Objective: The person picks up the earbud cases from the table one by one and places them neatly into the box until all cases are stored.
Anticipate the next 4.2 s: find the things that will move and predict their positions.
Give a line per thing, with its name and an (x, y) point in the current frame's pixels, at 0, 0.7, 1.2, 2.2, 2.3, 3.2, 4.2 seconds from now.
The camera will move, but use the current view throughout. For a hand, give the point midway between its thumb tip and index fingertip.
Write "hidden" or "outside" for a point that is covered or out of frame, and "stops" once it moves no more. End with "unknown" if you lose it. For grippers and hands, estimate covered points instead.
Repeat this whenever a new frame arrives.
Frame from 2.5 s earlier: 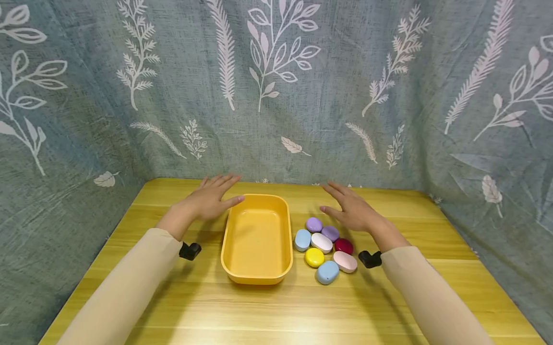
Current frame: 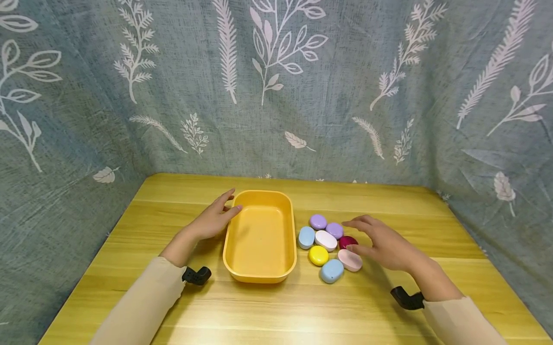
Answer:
pink oval earbud case: (350, 260) (350, 260) (350, 260) (349, 259) (349, 258) (352, 258) (348, 245)
right hand: (348, 234) (349, 245) (348, 254) (345, 256) (345, 256) (349, 254) (345, 242)

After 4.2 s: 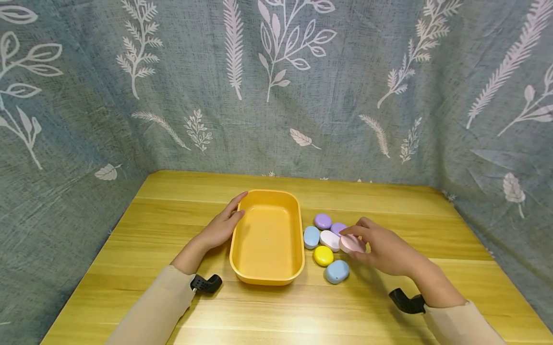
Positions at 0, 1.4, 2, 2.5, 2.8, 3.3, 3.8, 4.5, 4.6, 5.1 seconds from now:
pink oval earbud case: (352, 244) (335, 230) (327, 227) (321, 226) (316, 225) (306, 226) (300, 228) (292, 232) (291, 232) (288, 239)
right hand: (349, 241) (333, 227) (324, 226) (318, 224) (314, 224) (305, 226) (298, 228) (292, 231) (291, 232) (288, 238)

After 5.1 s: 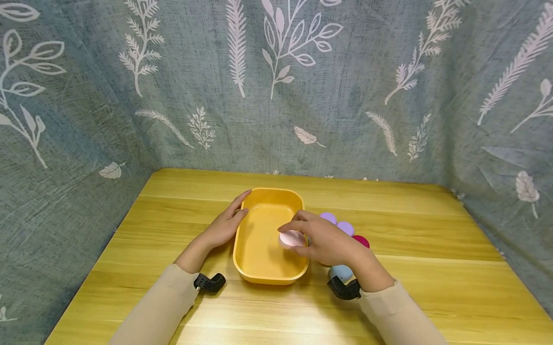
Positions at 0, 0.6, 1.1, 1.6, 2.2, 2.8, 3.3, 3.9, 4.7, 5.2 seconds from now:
pink oval earbud case: (292, 239) (288, 245) (287, 247) (285, 250) (284, 256) stops
right hand: (292, 238) (287, 244) (286, 245) (284, 250) (285, 255) (288, 260) (287, 260) (285, 251) (298, 236) (309, 223)

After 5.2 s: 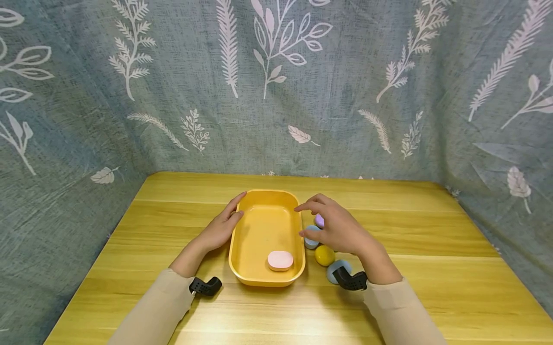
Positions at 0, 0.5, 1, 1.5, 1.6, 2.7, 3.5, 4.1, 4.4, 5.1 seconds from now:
light blue oval earbud case: (312, 237) (312, 237) (312, 237) (312, 237) (312, 237) (308, 232) (309, 227) (310, 218) (310, 216) (305, 214)
right hand: (303, 221) (310, 214) (311, 220) (310, 232) (310, 233) (309, 234) (311, 227) (311, 216) (311, 213) (307, 211)

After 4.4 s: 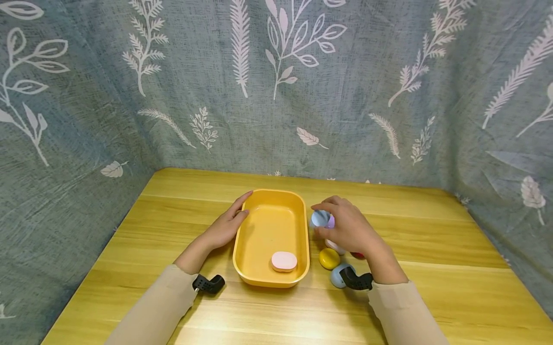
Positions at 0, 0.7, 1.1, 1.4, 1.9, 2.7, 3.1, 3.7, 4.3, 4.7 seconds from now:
light blue oval earbud case: (320, 219) (315, 217) (311, 216) (307, 218) (298, 224) (290, 231) (289, 233) (289, 236) (289, 241) (289, 242)
right hand: (318, 217) (315, 215) (310, 214) (306, 215) (299, 221) (291, 229) (290, 231) (290, 233) (289, 238) (290, 239)

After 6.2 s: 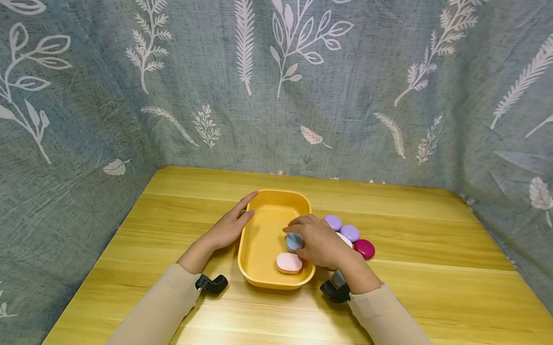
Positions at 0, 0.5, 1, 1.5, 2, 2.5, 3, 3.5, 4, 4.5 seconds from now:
right hand: (295, 238) (295, 231) (299, 223) (303, 219) (310, 214) (318, 210) (327, 207) (329, 211) (331, 214) (330, 219)

